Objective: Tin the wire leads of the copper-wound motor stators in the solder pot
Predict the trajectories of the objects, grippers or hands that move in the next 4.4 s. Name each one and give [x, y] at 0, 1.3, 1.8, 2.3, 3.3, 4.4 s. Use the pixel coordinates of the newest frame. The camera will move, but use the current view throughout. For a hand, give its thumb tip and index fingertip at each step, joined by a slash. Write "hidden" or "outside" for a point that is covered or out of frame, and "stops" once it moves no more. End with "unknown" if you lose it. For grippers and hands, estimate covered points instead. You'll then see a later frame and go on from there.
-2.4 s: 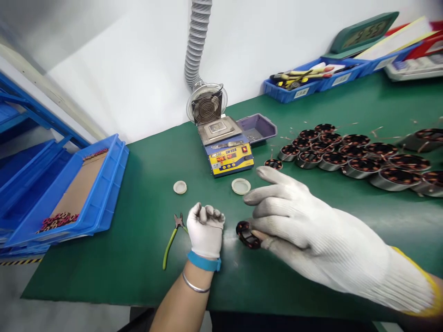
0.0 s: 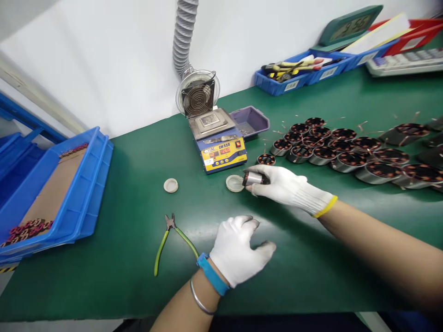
copper-wound motor stator: [255, 179] [213, 93] [340, 136] outside hidden hidden
copper-wound motor stator: [266, 160] [266, 160] [266, 160] [266, 160] [266, 160] [235, 230]
left hand: [275, 245]/[262, 229] [275, 256]/[263, 233] [268, 251]/[260, 232] [262, 242]/[253, 224] [260, 244]/[259, 228] [223, 202]/[253, 235]
right hand: [247, 186]/[246, 172] [207, 99]/[212, 95] unknown

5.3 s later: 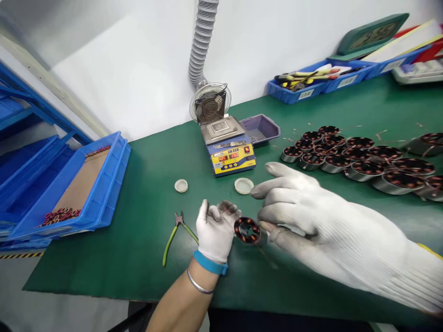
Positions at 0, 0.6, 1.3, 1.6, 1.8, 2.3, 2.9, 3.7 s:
copper-wound motor stator: [248, 231] [238, 229] [256, 239] [262, 237] [246, 224] [245, 231] [237, 221] [254, 235]
left hand: [210, 197]/[218, 218] [230, 199]/[244, 224] [210, 198]/[210, 222] [236, 212]/[251, 227] [208, 197]/[214, 221] [229, 201]/[246, 218] [218, 203]/[221, 212] [241, 207]/[258, 224]
right hand: [261, 219]/[260, 231] [267, 200]/[266, 200] [262, 227]/[262, 239] [271, 226]/[273, 238] [266, 220]/[270, 230] [290, 184]/[290, 191] [256, 217]/[254, 224] [255, 225]/[254, 236]

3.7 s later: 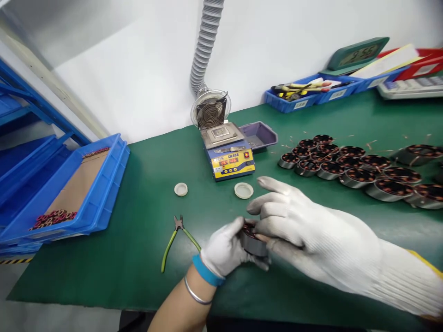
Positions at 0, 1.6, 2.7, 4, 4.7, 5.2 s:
copper-wound motor stator: [253, 240] [266, 204] [268, 178] [224, 113] [244, 108] outside
left hand: [242, 211]/[258, 229] [218, 204]/[220, 202] [255, 239]/[245, 215] [266, 249]/[251, 224] [262, 247]/[250, 222] [251, 235]/[241, 218]
right hand: [258, 229]/[257, 240] [263, 212]/[259, 192] [260, 185]/[255, 171] [213, 109]/[217, 111] [235, 119]/[239, 103] outside

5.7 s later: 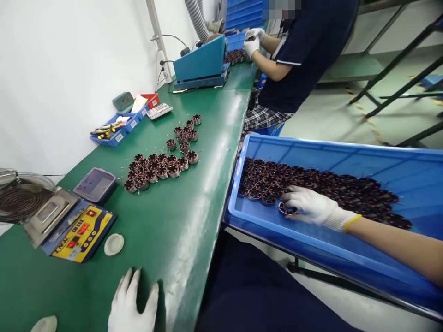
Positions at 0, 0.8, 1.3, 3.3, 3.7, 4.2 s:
copper-wound motor stator: [183, 164] [185, 168] [129, 326] [90, 331] outside outside
right hand: [285, 205]/[287, 212] [184, 169]/[185, 167] [145, 324]/[129, 313] [104, 284]/[113, 277] outside outside

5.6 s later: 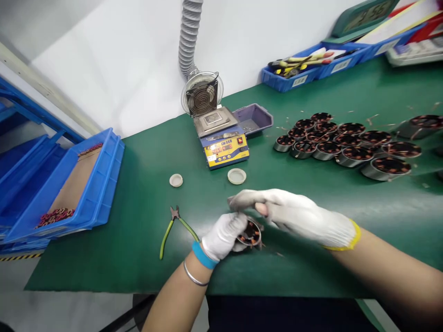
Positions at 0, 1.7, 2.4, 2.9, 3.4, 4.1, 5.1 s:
copper-wound motor stator: [248, 233] [221, 230] [234, 219] [232, 208] [254, 199] [255, 229] [260, 167]
left hand: [248, 208]/[253, 225] [212, 194]/[216, 200] [227, 208]/[237, 207] [246, 206]/[225, 199] [210, 196]/[215, 209] [189, 196]/[209, 211] [266, 227]/[257, 228]
right hand: [249, 207]/[231, 209] [219, 212]/[217, 218] [242, 209]/[244, 214] [234, 215]/[228, 192] [248, 208]/[242, 185] [267, 224]/[230, 224] [249, 168]/[252, 159]

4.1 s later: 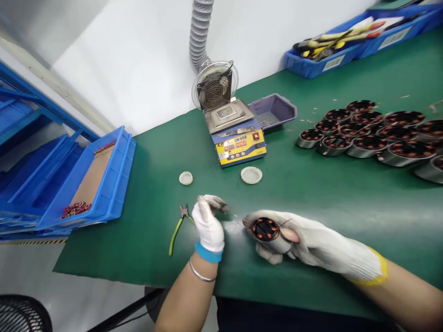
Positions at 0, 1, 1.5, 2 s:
copper-wound motor stator: [269, 233] [277, 164] [268, 158] [230, 94]
left hand: [197, 196]/[219, 211] [282, 231]/[272, 230] [285, 234]/[274, 227] [282, 234]/[271, 227]
right hand: [284, 231]/[242, 226] [264, 166]/[268, 155] [263, 161]/[260, 146] [226, 107]/[226, 93]

